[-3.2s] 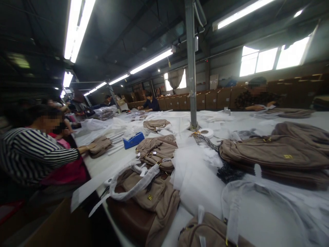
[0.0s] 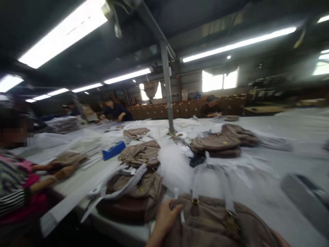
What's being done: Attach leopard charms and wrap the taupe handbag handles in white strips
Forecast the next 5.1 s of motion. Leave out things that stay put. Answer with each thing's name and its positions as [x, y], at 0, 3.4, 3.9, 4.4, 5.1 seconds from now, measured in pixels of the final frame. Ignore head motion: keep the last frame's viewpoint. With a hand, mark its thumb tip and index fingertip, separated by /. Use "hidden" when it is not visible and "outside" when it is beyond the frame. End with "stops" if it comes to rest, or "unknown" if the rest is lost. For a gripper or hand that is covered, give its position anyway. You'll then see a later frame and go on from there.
taupe handbag with white-wrapped handles: [218, 228] [212, 231] [211, 237] stops
left hand: [181, 207]/[178, 206] [199, 160]/[198, 157] [231, 204]/[223, 212] [220, 203]/[222, 210] [165, 157]/[164, 158]

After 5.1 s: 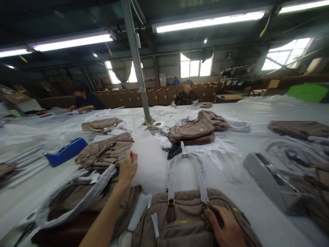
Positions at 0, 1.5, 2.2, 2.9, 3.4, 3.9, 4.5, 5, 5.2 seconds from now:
leopard charm with dark tassel: [207, 217] [197, 212] [211, 216] [214, 212] [217, 213] [210, 218] [211, 218] [211, 216] [210, 214]
white wrapping sheet: hidden outside [207, 236] [214, 244] [210, 240] [210, 240] [227, 236] [228, 242] [218, 225]
left hand: [137, 155]/[136, 155] [208, 203]/[205, 197] outside/[225, 229] [214, 219]/[214, 217] [216, 226]/[218, 219] [213, 212]/[216, 215] [220, 219]/[218, 216] [222, 219]/[217, 210] [220, 215]/[213, 211]
right hand: [210, 214]/[212, 208] outside [218, 215]/[213, 219] unknown

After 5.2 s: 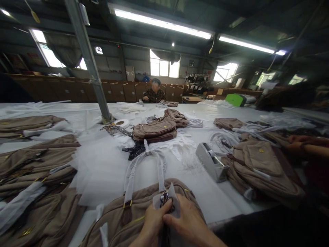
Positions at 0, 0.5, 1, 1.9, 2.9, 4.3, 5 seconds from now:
white wrapping sheet: [170, 209] [170, 221] [169, 215] [166, 225] [165, 220] [160, 232] [157, 229]
left hand: [172, 199]/[169, 198] [173, 204]/[172, 200] [179, 210]/[173, 199] [168, 197]/[169, 200] [168, 195]/[169, 197] [164, 198]/[160, 203] [161, 197]/[160, 203]
right hand: [168, 216]/[170, 201] [175, 215]/[170, 198] [179, 203]/[174, 206] [179, 212]/[171, 210] [174, 191]/[175, 200] unknown

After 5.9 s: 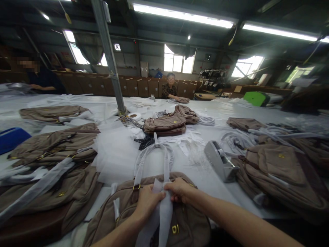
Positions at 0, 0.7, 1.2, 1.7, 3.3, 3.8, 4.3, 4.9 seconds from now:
white wrapping sheet: [159, 214] [166, 215] [165, 212] [163, 210] hidden hidden hidden [165, 208]
piece of clear tape: hidden hidden hidden hidden [231, 159] [235, 166] [235, 173] [170, 183]
left hand: [164, 194]/[164, 192] [163, 201]/[168, 198] unknown
right hand: [165, 188]/[165, 190] [162, 188]/[165, 188] [160, 192]/[166, 190] [164, 187]/[166, 189] [233, 156]/[233, 160] [237, 161]/[238, 166] [239, 174]/[237, 180] [173, 183]/[176, 190]

